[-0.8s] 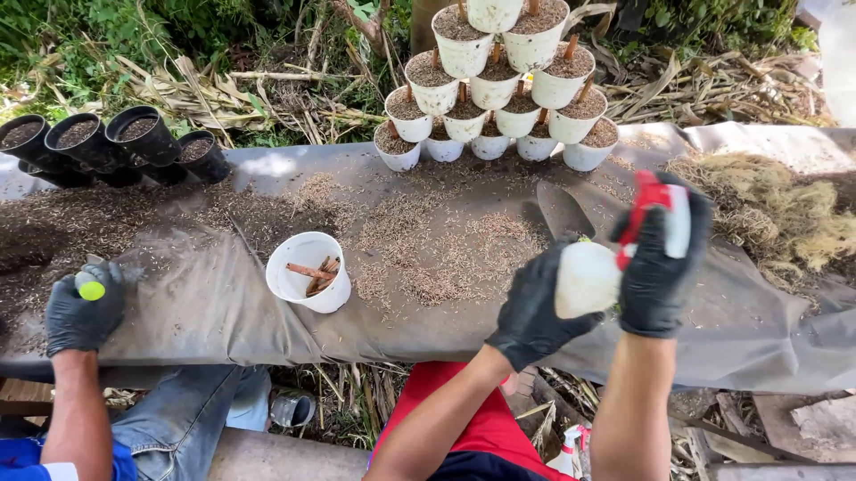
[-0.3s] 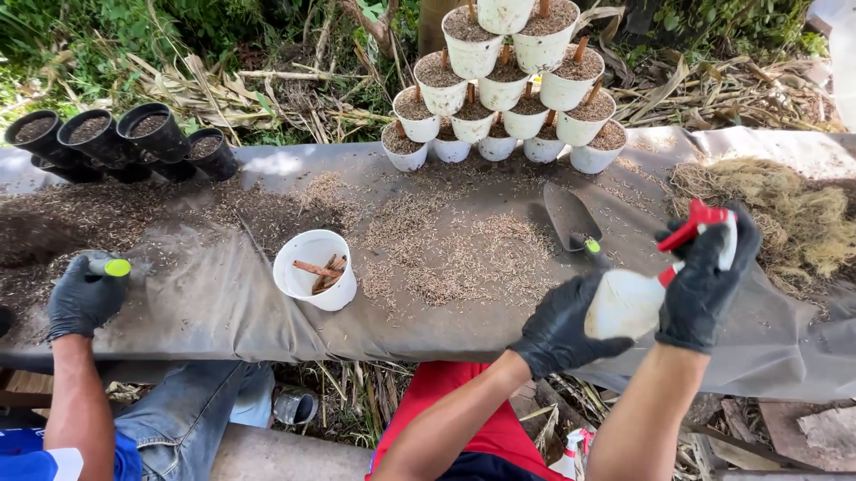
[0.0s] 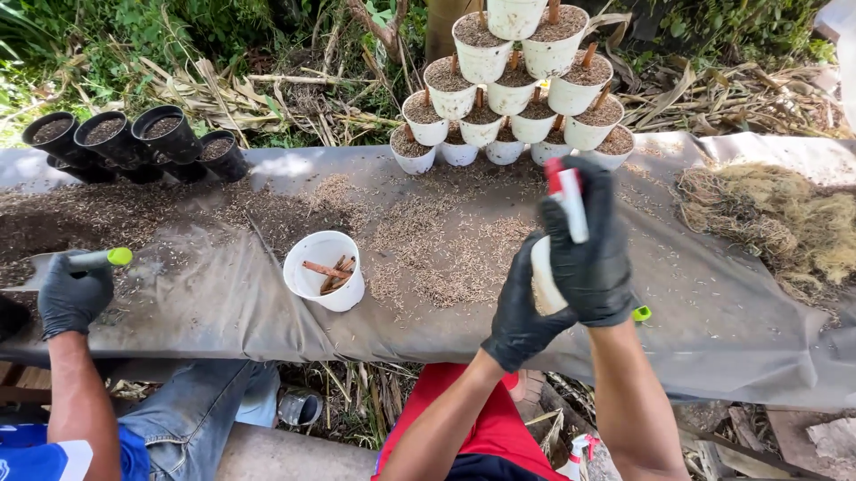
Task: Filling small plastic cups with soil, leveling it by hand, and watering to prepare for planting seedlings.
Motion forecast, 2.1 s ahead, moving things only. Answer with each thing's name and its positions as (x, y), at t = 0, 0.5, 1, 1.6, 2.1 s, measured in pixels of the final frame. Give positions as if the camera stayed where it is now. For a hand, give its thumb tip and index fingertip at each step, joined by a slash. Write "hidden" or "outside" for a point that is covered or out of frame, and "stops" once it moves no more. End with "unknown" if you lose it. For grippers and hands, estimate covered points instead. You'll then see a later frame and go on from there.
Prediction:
white spray bottle with red trigger: (554, 257) (555, 261) (658, 316) (507, 323) (200, 316)
left hand: (590, 309)/(539, 234) (586, 308)/(542, 252) (641, 361)/(609, 264) (534, 353)/(501, 292) (316, 335)/(264, 314)
right hand: (543, 194)/(572, 163) (546, 205)/(554, 179) (732, 248)/(733, 248) (465, 285)/(481, 219) (588, 345)/(578, 303)

